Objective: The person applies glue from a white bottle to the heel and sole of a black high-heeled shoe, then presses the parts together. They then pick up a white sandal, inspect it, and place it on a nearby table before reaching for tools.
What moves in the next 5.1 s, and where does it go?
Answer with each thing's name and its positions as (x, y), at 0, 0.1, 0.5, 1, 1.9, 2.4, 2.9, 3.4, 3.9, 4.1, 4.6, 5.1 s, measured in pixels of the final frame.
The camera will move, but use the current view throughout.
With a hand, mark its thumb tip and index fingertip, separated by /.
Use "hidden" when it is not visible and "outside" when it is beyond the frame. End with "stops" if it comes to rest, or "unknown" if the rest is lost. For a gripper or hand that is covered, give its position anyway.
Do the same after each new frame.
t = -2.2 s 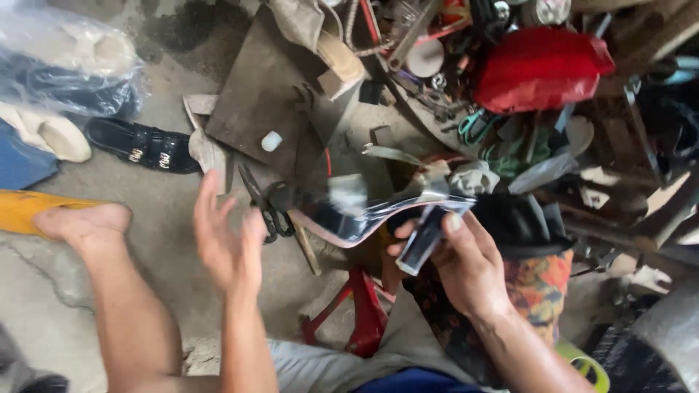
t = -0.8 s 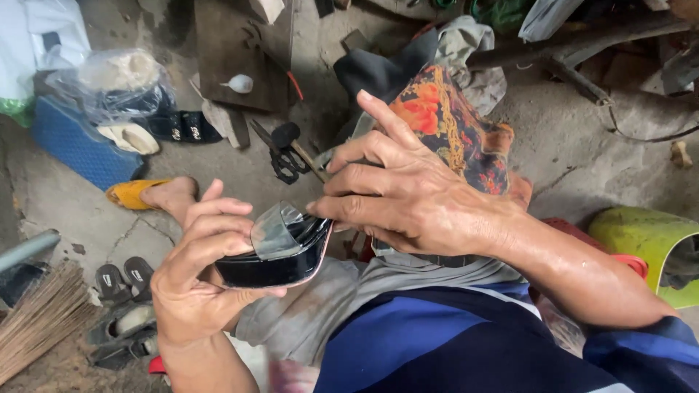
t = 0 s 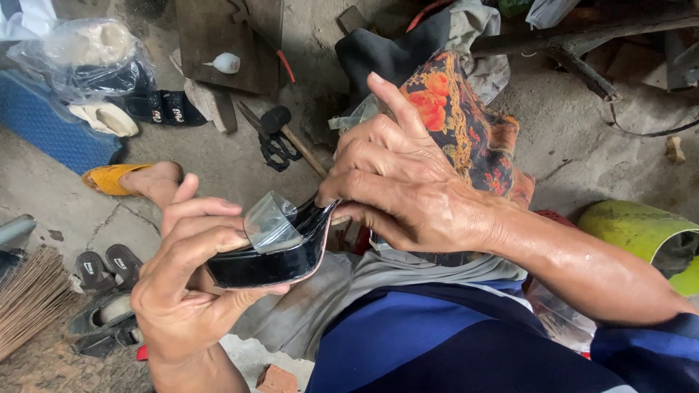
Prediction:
black high-heeled platform shoe: (278, 247) (279, 247) (282, 244) (291, 246) (289, 242) (359, 151) (283, 199) (253, 229) (215, 327) (223, 319) (292, 239) (288, 229)
left hand: (288, 285)/(236, 241) (290, 282)/(239, 241) (296, 283)/(243, 241) (306, 285)/(255, 242) (297, 311)/(233, 234) (186, 308)/(53, 254) (240, 348)/(214, 335) (264, 320)/(242, 317) (218, 368)/(43, 384) (258, 348)/(179, 323) (284, 263)/(268, 237) (290, 259)/(273, 231)
right hand: (330, 211)/(321, 198) (333, 209)/(321, 197) (335, 204)/(324, 195) (343, 203)/(324, 199) (348, 208)/(322, 193) (399, 167)/(392, 144) (314, 254)/(293, 240) (299, 254)/(287, 246) (277, 323)/(264, 294) (280, 298)/(264, 285) (329, 235)/(304, 200) (316, 236)/(312, 212)

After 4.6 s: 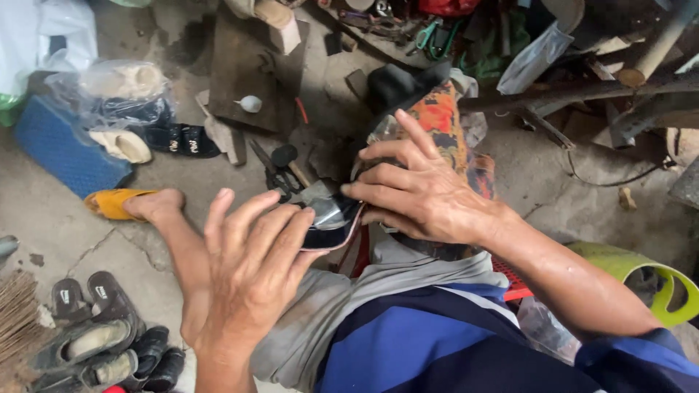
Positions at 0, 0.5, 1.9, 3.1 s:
black high-heeled platform shoe: (328, 218) (328, 207) (320, 188) outside
left hand: (315, 245)/(309, 214) (329, 230)/(313, 211) (278, 297)/(276, 274) outside
right hand: (360, 214)/(343, 184) (352, 212)/(346, 196) (343, 217)/(333, 208) outside/(351, 320)

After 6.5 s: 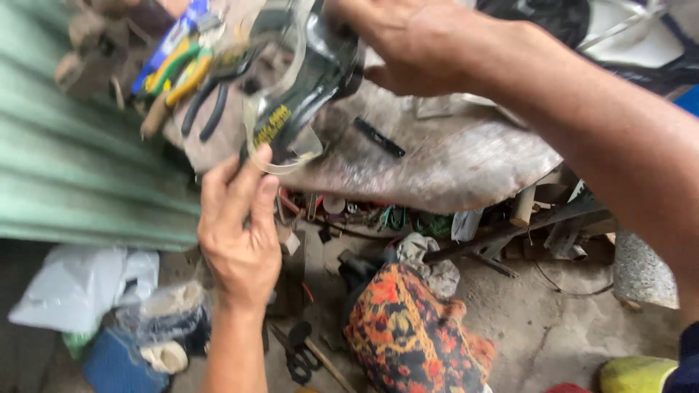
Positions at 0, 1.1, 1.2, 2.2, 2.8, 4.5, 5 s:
black high-heeled platform shoe: (306, 93) hidden hidden hidden hidden (290, 145) (290, 145)
white sandal with clear block heel: (464, 106) (464, 106) (464, 106) (464, 106) (464, 106) (464, 106) (400, 282)
left hand: (272, 185)/(261, 154) (329, 382)/(326, 351) (368, 372)/(361, 338) outside (276, 305)/(259, 301) unknown
right hand: (381, 69)/(345, 36) (396, 332)/(388, 297) (383, 338)/(373, 301) (397, 235)/(401, 224) (333, 323)/(330, 291) (223, 211)/(193, 158) unknown

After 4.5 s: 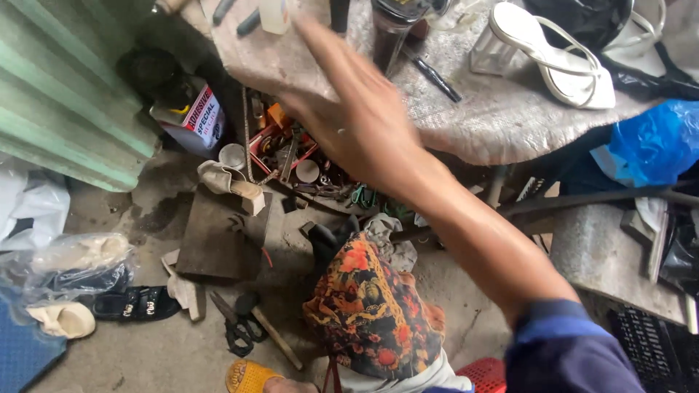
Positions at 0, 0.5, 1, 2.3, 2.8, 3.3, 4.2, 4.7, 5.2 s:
white sandal with clear block heel: (541, 60) (483, 209) (414, 389) outside outside (172, 366) outside outside outside
long dark rubber strip: (311, 233) (311, 233) (311, 233) (311, 233) (311, 233) (314, 232) (360, 208) (403, 366) (374, 388)

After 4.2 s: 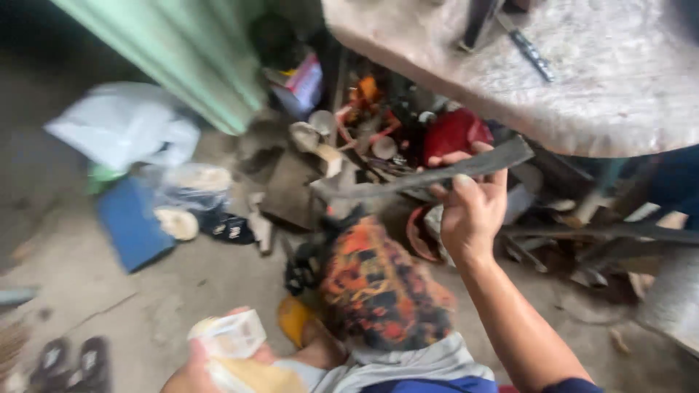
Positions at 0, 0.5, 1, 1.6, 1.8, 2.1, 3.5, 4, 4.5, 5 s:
white sandal with clear block heel: (268, 342) outside (293, 365) (277, 367) (254, 356) (279, 372) (328, 350) (335, 353) (322, 337) (322, 325)
long dark rubber strip: (426, 175) (426, 314) (394, 326) (394, 271) (347, 275) (330, 320) (348, 306) (340, 304) (339, 300) (335, 285)
right hand: (457, 178)/(473, 153) (484, 323)/(474, 256) (446, 345)/(431, 283) (432, 253)/(402, 237) (356, 292)/(360, 292) (341, 337)/(335, 321) (357, 391)/(333, 297) outside/(330, 302) (346, 372)/(319, 298) (347, 358)/(320, 287)

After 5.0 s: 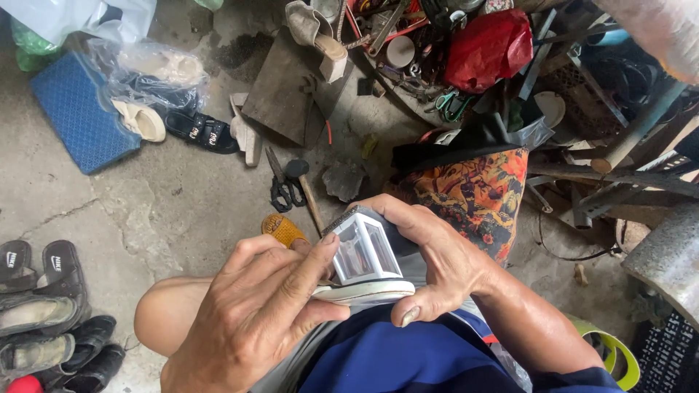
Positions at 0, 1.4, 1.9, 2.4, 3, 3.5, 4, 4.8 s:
white sandal with clear block heel: (358, 271) (346, 261) (339, 264) (332, 266) (311, 207) (285, 234) (284, 246) (422, 162)
long dark rubber strip: (388, 227) (377, 217) (373, 225) (370, 226) hidden hidden (338, 241) (197, 150)
left hand: (348, 304)/(328, 241) (348, 299)/(308, 208) (338, 294)/(310, 224) (330, 291)/(309, 224) (336, 319)/(300, 276) (340, 273)/(331, 208) (352, 287)/(329, 231) (316, 231)/(314, 222)
right hand: (404, 320)/(349, 222) (391, 301)/(346, 201) (368, 317)/(337, 215) (360, 314)/(335, 214) (401, 250)/(367, 180) (373, 288)/(348, 199) (361, 290)/(358, 227) (415, 243)/(367, 199)

